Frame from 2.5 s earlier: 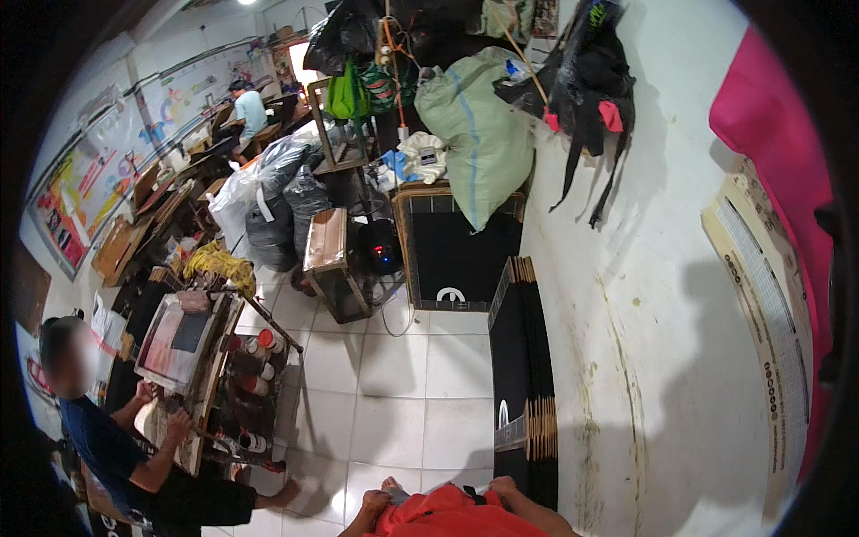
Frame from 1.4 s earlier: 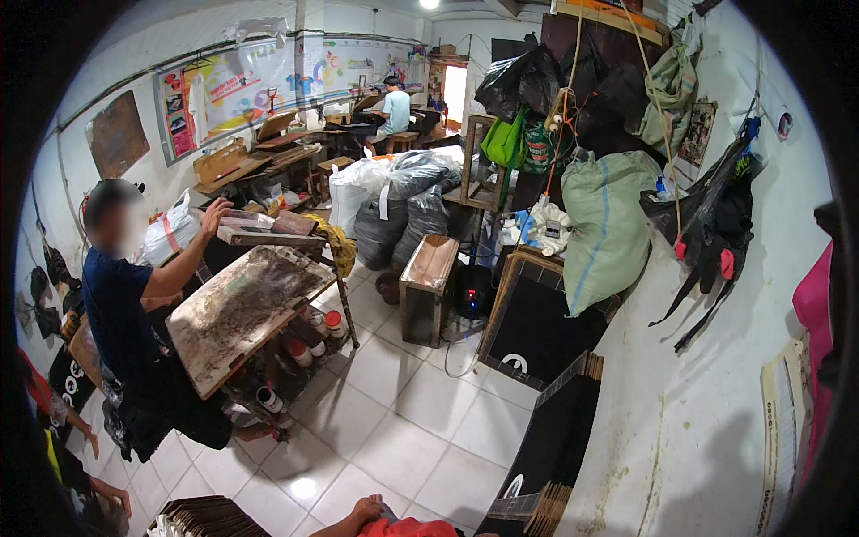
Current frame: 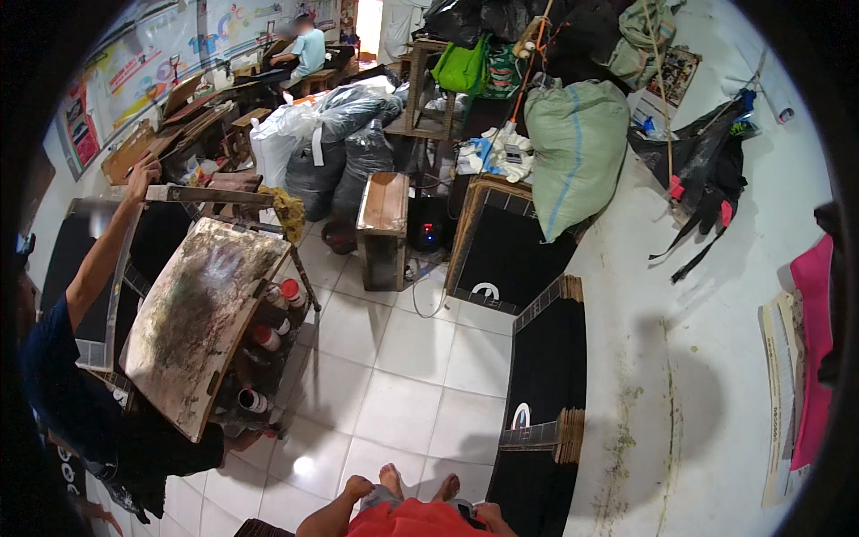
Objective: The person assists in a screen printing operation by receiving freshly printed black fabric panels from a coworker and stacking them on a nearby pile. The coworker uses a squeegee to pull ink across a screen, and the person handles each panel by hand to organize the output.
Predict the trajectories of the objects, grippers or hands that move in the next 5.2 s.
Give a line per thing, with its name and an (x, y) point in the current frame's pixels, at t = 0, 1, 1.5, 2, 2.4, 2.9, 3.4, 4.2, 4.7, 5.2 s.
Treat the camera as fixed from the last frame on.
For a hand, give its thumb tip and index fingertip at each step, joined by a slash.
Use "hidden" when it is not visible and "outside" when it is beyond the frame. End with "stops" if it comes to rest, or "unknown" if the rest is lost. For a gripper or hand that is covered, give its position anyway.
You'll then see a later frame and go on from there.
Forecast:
left hand: (375, 485)/(374, 488) (388, 496)/(383, 497) (392, 499)/(388, 498) (390, 500)/(386, 502) (388, 501)/(384, 503) (388, 504)/(382, 504) (386, 504)/(382, 505) (378, 503)/(374, 503) (336, 487)/(336, 484) (235, 456)/(237, 458)
right hand: (474, 511)/(474, 506) (490, 473)/(484, 475) (491, 487)/(489, 481) (488, 487)/(485, 481) (485, 491)/(483, 483) (480, 486)/(478, 483) (481, 486)/(478, 485) (485, 490)/(481, 486) (467, 487)/(467, 486) (426, 467)/(425, 466)

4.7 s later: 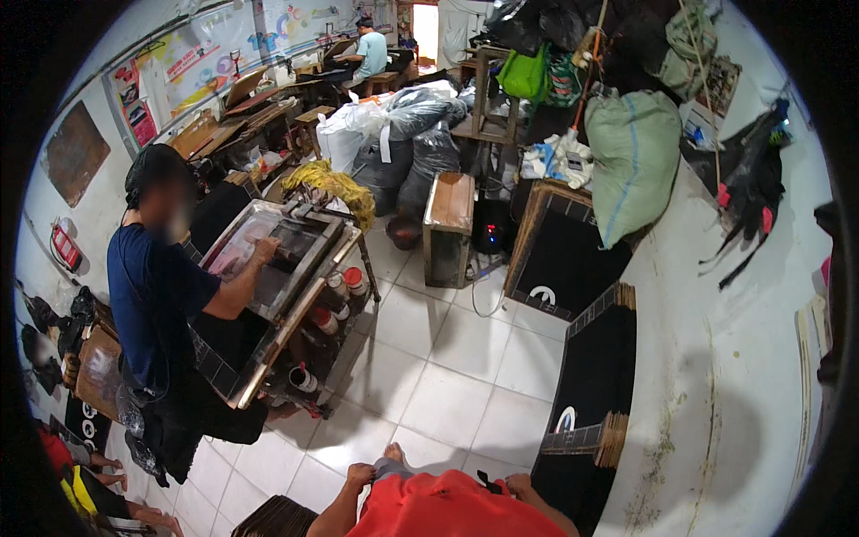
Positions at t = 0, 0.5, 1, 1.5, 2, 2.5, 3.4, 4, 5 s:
board with printed black fabric: (248, 320) (248, 320) (248, 320) (248, 320) (248, 320) (259, 314) (281, 292) (506, 295) (517, 458)
left hand: (375, 472)/(375, 470) (278, 431)/(280, 433) (269, 429)/(271, 431) (256, 423)/(257, 424) (252, 419)/(251, 421) (246, 412)/(247, 416) (215, 412)/(208, 415) (365, 243)/(346, 214) (499, 437)/(505, 424)
right hand: (504, 486)/(504, 486) (468, 462)/(467, 460) (472, 474)/(471, 472) (470, 444)/(469, 442) (469, 451)/(470, 448) (465, 455)/(464, 453) (341, 335)/(343, 326) (534, 451)/(540, 430) (513, 474)/(530, 457)

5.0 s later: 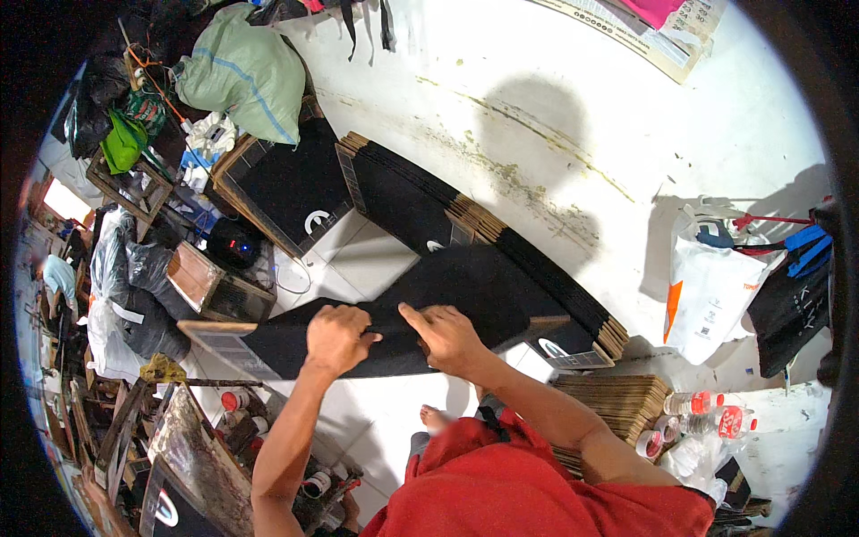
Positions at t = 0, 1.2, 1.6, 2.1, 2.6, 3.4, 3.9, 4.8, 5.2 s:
board with printed black fabric: (403, 329) (507, 294) (509, 285) stops
left hand: (377, 338)/(363, 328) (445, 474)/(437, 477) (440, 460)/(432, 463) (439, 459)/(431, 462) (436, 456)/(429, 460) (436, 448)/(429, 452) (441, 444)/(434, 447) (429, 450)/(425, 454) (430, 450)/(429, 453)
right hand: (425, 336)/(412, 313) (531, 315)/(533, 310) (541, 307)/(542, 303) (546, 303)/(547, 299) (546, 303)/(547, 298) (548, 300)/(549, 293) (540, 302)/(542, 294) (551, 307)/(555, 293) (548, 310)/(552, 296)

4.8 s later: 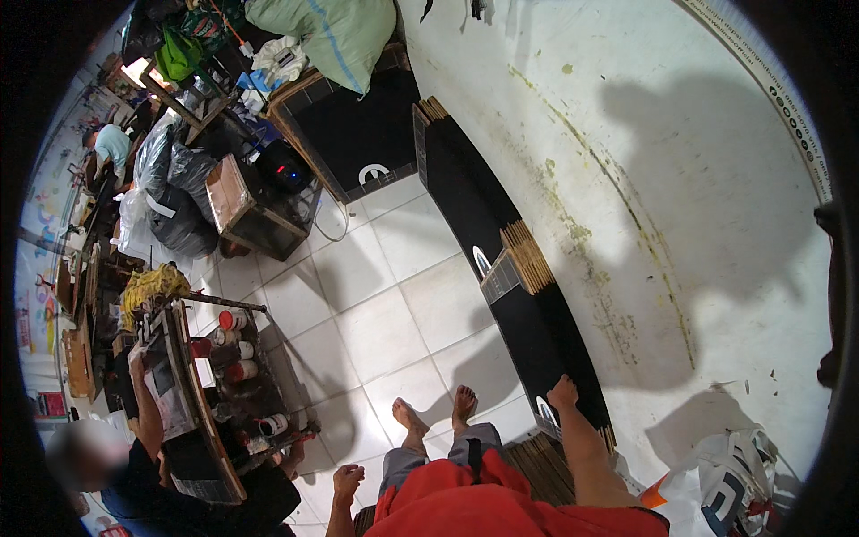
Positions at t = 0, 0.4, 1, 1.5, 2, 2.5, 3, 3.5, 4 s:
left hand: (361, 470)/(359, 469) (363, 470)/(363, 470) (363, 476)/(363, 476) (369, 479)/(369, 479) (367, 471)/(368, 472) (383, 476)/(386, 479) (354, 478)/(357, 480) (292, 485)/(295, 485) (289, 481)/(292, 481)
right hand: (554, 392)/(566, 378) (548, 394)/(562, 380) (540, 399)/(552, 386) (527, 404)/(540, 389) (512, 398)/(519, 389) (485, 375)/(491, 364) (488, 386)/(491, 377) (420, 383)/(427, 376) (416, 396)/(424, 390)

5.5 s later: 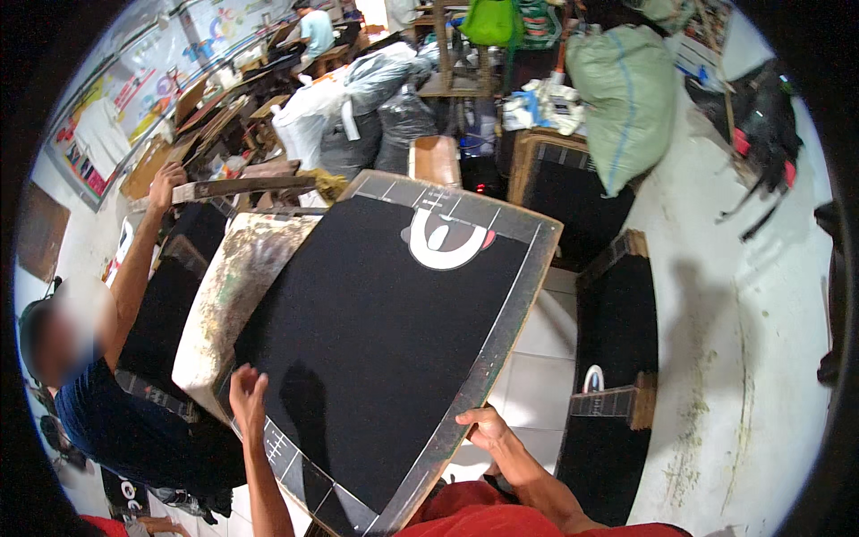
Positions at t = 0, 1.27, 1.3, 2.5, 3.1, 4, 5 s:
board with printed black fabric: (389, 342) (526, 341) (523, 341) (606, 342) (606, 324) (612, 313) (609, 323)
left hand: (262, 379)/(249, 368) (572, 349)/(566, 329) (569, 349)/(566, 330) (470, 470)/(469, 472) (465, 469)/(465, 473) (475, 454)/(471, 456) (409, 469)/(408, 470)
right hand: (459, 418)/(459, 402) (579, 368)/(584, 354) (577, 367)/(581, 355) (625, 337)/(629, 338) (624, 321)/(628, 321) (628, 323)/(636, 318) (559, 460)/(562, 457)

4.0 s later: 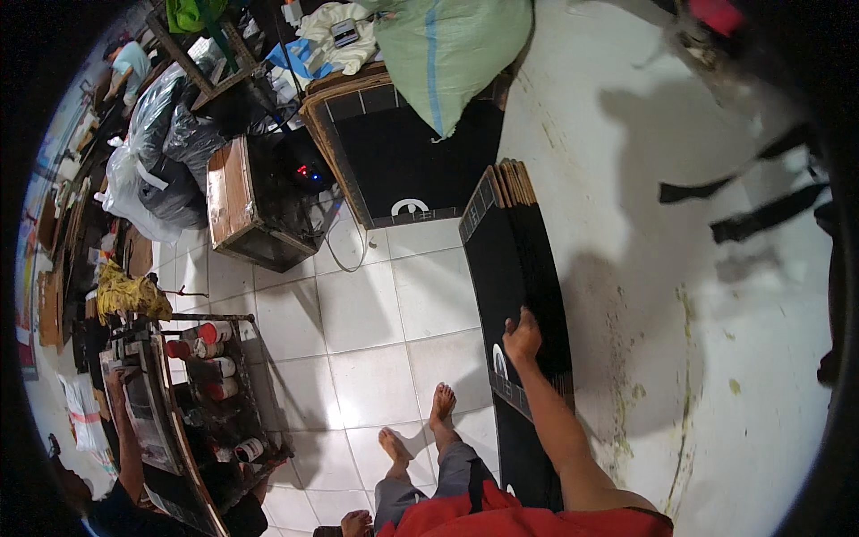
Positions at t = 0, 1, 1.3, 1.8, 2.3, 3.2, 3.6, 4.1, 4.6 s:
board with printed black fabric: (164, 450) (164, 450) (164, 450) (164, 450) (174, 443) (165, 461) (225, 484) (254, 377) (354, 448)
left hand: (365, 512)/(365, 511) (329, 521)/(330, 520) (349, 534)/(350, 532) (327, 523)/(330, 521) (235, 523)/(238, 525) outside (191, 532)/(184, 525) (73, 451)/(71, 427) outside
right hand: (511, 322)/(524, 312) (464, 487)/(470, 479) (465, 482)/(468, 477) (460, 494)/(466, 496) (367, 482)/(369, 476) (188, 471)/(184, 462) outside outside outside

